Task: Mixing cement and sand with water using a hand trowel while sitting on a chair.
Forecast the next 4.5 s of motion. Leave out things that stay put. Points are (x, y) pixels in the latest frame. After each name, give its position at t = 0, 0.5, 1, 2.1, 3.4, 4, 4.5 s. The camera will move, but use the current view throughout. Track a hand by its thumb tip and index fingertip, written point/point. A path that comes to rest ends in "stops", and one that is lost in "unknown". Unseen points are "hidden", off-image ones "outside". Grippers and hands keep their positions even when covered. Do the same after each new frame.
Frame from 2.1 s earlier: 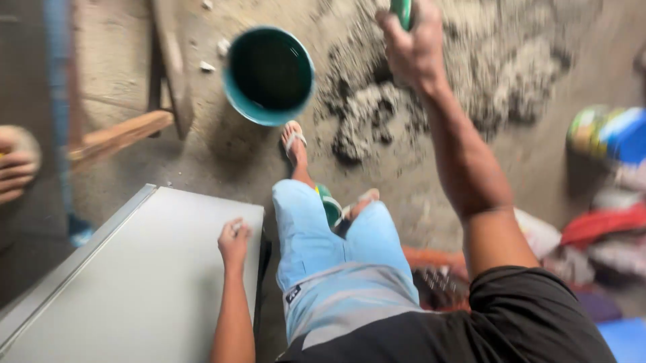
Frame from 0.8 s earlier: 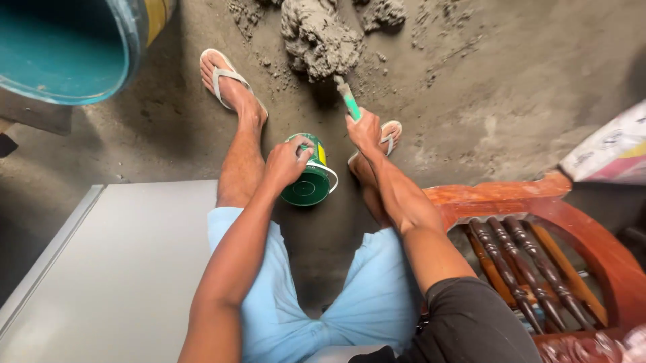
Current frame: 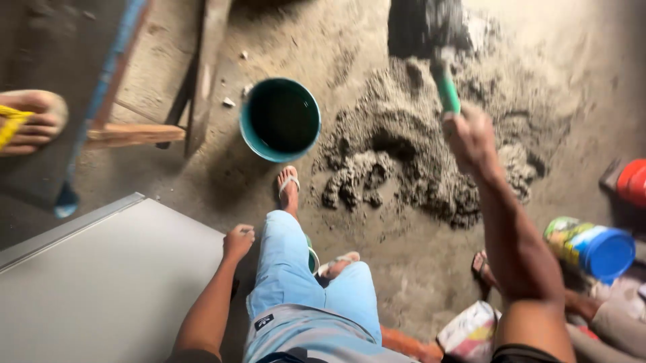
green-handled metal trowel: (440, 50) hidden hidden (358, 199) (362, 212) stops
large teal bucket with yellow label: (280, 119) (280, 119) (280, 119) (280, 119) (380, 177) (422, 107) outside
left hand: (253, 230)/(254, 226) (210, 286)/(212, 279) (221, 248)/(221, 245) (267, 247)/(266, 242) (286, 258)/(275, 242) (360, 182)/(327, 118) outside

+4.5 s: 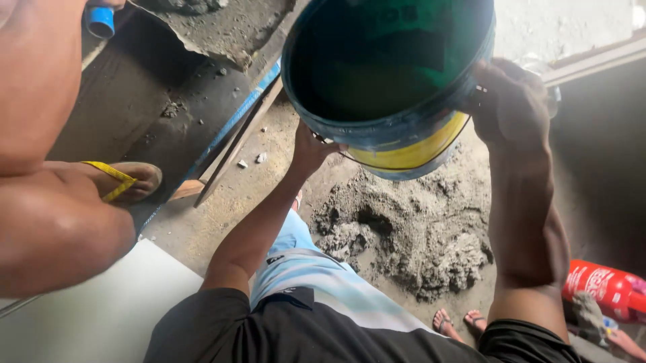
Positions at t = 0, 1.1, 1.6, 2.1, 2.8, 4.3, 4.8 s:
green-handled metal trowel: (342, 270) (342, 270) (342, 270) (342, 270) (342, 270) (342, 270) (344, 252)
large teal bucket with yellow label: (392, 81) outside outside outside (386, 181) hidden hidden
left hand: (348, 147)/(323, 104) outside outside (319, 14)/outside (342, 163)/(338, 173) unknown
right hand: (475, 63)/(483, 86) outside unknown

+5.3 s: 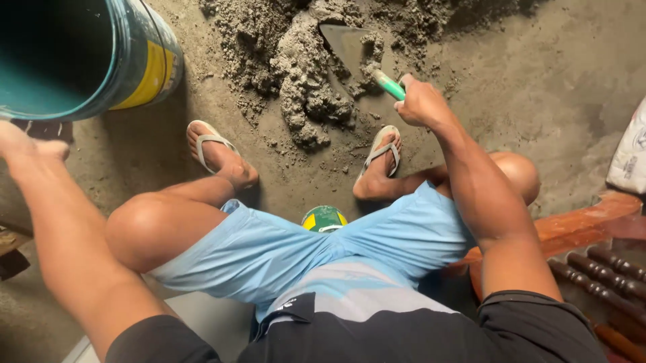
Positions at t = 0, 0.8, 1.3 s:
green-handled metal trowel: (364, 64) (364, 102) (266, 99)
large teal bucket with yellow label: (81, 55) (104, 95) (94, 77)
left hand: outside (1, 101)/(31, 98) outside/(17, 96)
right hand: (396, 106)/(402, 93) (377, 138)/(379, 153) (281, 126)/(284, 150)

